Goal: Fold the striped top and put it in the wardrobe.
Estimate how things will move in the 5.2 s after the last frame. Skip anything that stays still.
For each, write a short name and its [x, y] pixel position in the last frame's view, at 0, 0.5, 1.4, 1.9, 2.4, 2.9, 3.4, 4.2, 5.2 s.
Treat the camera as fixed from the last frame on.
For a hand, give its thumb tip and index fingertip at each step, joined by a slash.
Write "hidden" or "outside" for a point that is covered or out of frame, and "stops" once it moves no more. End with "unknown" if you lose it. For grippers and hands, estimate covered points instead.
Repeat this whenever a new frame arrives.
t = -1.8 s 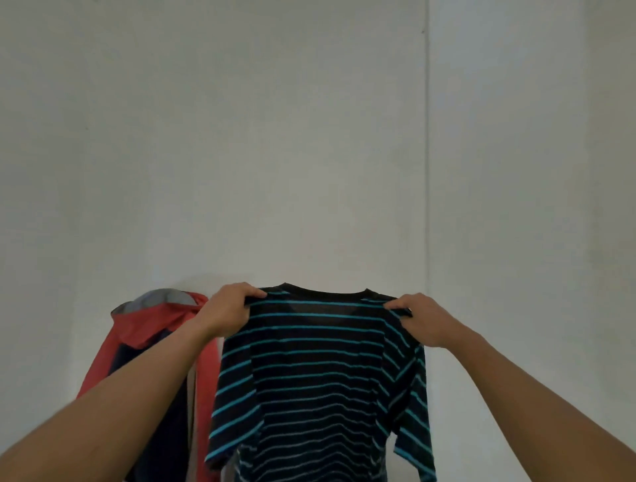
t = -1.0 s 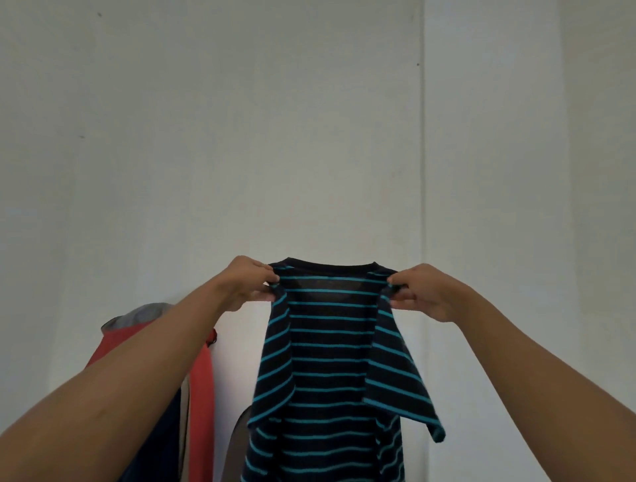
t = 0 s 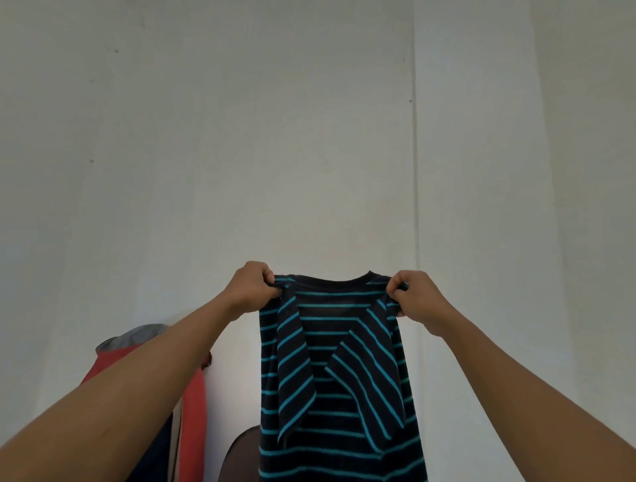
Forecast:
black and teal striped top: [338, 383] [326, 389] [328, 421] outside outside outside outside outside outside
left hand: [276, 290]/[271, 286] [269, 294]/[292, 305] [293, 338]/[295, 319] [281, 477]/[285, 444] outside outside outside outside outside
right hand: [397, 290]/[389, 294] [385, 309]/[371, 312] [371, 340]/[378, 351] [356, 479]/outside outside outside outside outside outside

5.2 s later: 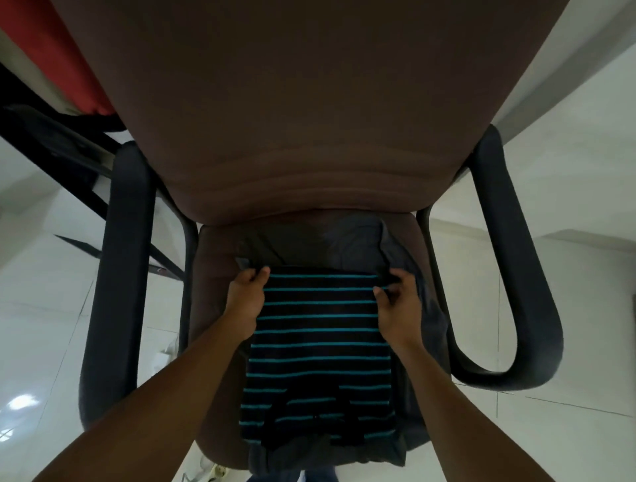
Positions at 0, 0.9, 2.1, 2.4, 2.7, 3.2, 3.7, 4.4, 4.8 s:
black and teal striped top: [318, 353] [320, 345] [323, 366] [319, 362] [319, 360] [322, 370] outside hidden hidden
left hand: [268, 267]/[272, 273] [276, 301]/[256, 273] [289, 343]/[284, 317] [280, 313]/[260, 296] [295, 335]/[265, 321] [284, 359]/[276, 308] outside/[447, 379] unknown
right hand: [377, 289]/[389, 274] [386, 326]/[394, 320] [362, 359]/[382, 332] [371, 332]/[383, 322] [357, 350]/[371, 345] [370, 363]/[389, 325] outside unknown

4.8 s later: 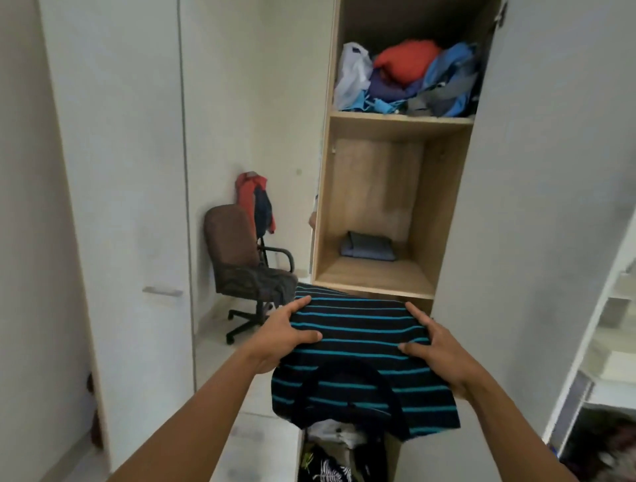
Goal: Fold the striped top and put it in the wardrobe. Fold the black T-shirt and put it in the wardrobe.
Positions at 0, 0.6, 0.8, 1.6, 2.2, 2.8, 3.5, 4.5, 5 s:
black and teal striped top: [360, 360] [366, 269] [367, 264] [372, 250] [374, 243] [371, 255] [373, 254] [383, 258] hidden
left hand: [323, 335]/[314, 297] [347, 254]/[340, 239] [350, 249]/[342, 235] [351, 235]/[348, 226] [354, 224]/[352, 226] [369, 251]/[361, 251] [368, 246]/[357, 247] [235, 339]/[217, 325] outside
right hand: [399, 345]/[405, 303] [395, 263]/[403, 240] [394, 259]/[402, 238] [396, 240]/[399, 231] [402, 232]/[401, 233] [374, 258]/[381, 256] [378, 254]/[386, 252] [268, 333]/[268, 320] outside

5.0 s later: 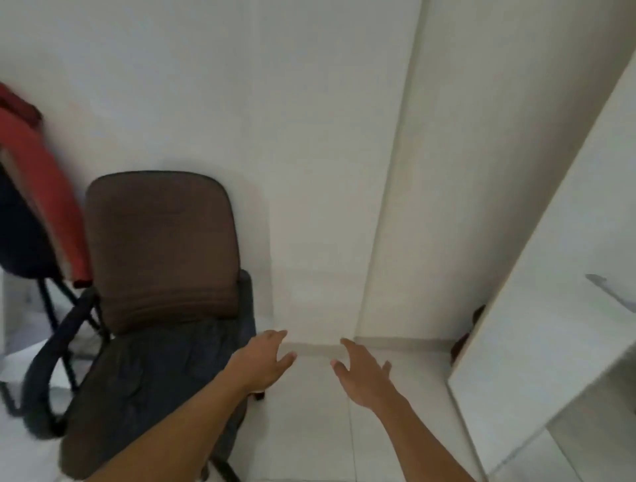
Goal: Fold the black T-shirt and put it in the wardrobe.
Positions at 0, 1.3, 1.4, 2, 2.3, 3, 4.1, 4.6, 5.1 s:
black Indonesia-print T-shirt: [164, 373] [164, 373] [164, 373] [173, 376] [172, 376] [150, 320] [41, 144] outside outside
left hand: [294, 350]/[285, 328] [144, 333]/[137, 330] [146, 331]/[140, 326] [139, 341]/[140, 336] [136, 343]/[142, 337] [99, 294]/[116, 292] outside outside outside
right hand: [335, 356]/[344, 335] [182, 326]/[193, 326] [187, 325]/[197, 325] [192, 322]/[201, 325] [202, 325]/[197, 329] [201, 283]/[195, 281] [168, 93]/[160, 86] [92, 53]/[116, 45] [76, 20]/[73, 6]

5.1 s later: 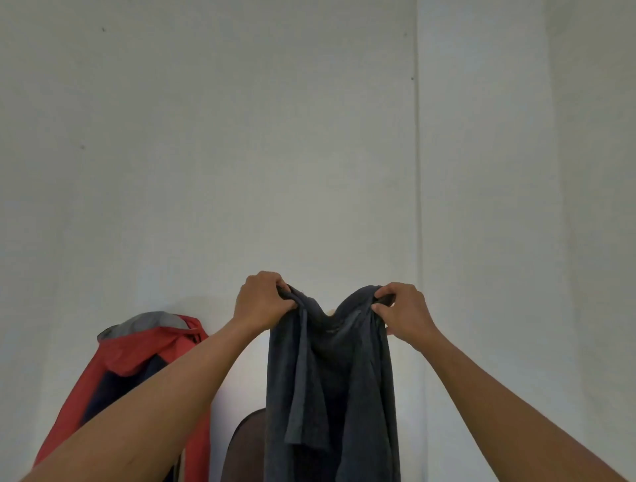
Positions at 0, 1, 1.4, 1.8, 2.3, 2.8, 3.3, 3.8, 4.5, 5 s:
black Indonesia-print T-shirt: [333, 390] [343, 402] [340, 469] outside outside outside outside outside outside outside
left hand: [291, 300]/[291, 295] [276, 309]/[289, 299] [290, 351]/[298, 337] [291, 437]/[299, 403] [298, 479]/[298, 464] outside outside outside outside outside
right hand: [375, 306]/[374, 296] [403, 317]/[386, 325] [378, 356]/[377, 357] [368, 438]/[373, 445] [366, 475]/outside outside outside outside outside outside

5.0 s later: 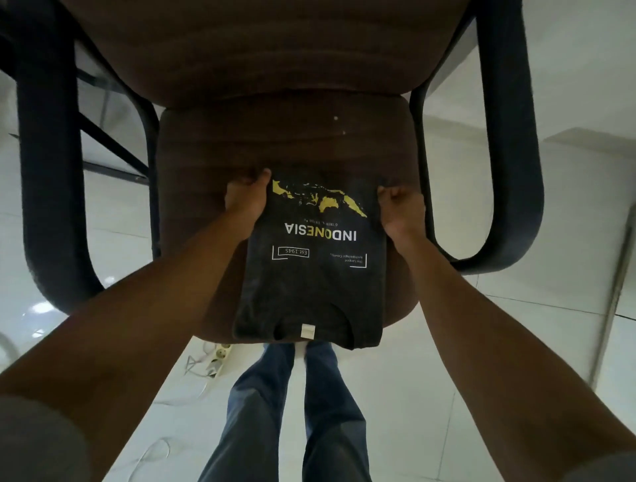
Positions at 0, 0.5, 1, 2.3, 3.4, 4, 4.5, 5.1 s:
left hand: [268, 167]/[268, 185] [263, 169]/[255, 145] [271, 251]/[252, 235] [273, 261]/[258, 203] unknown
right hand: [381, 187]/[376, 205] [377, 181]/[390, 177] [365, 261]/[374, 271] [359, 263]/[388, 222] unknown

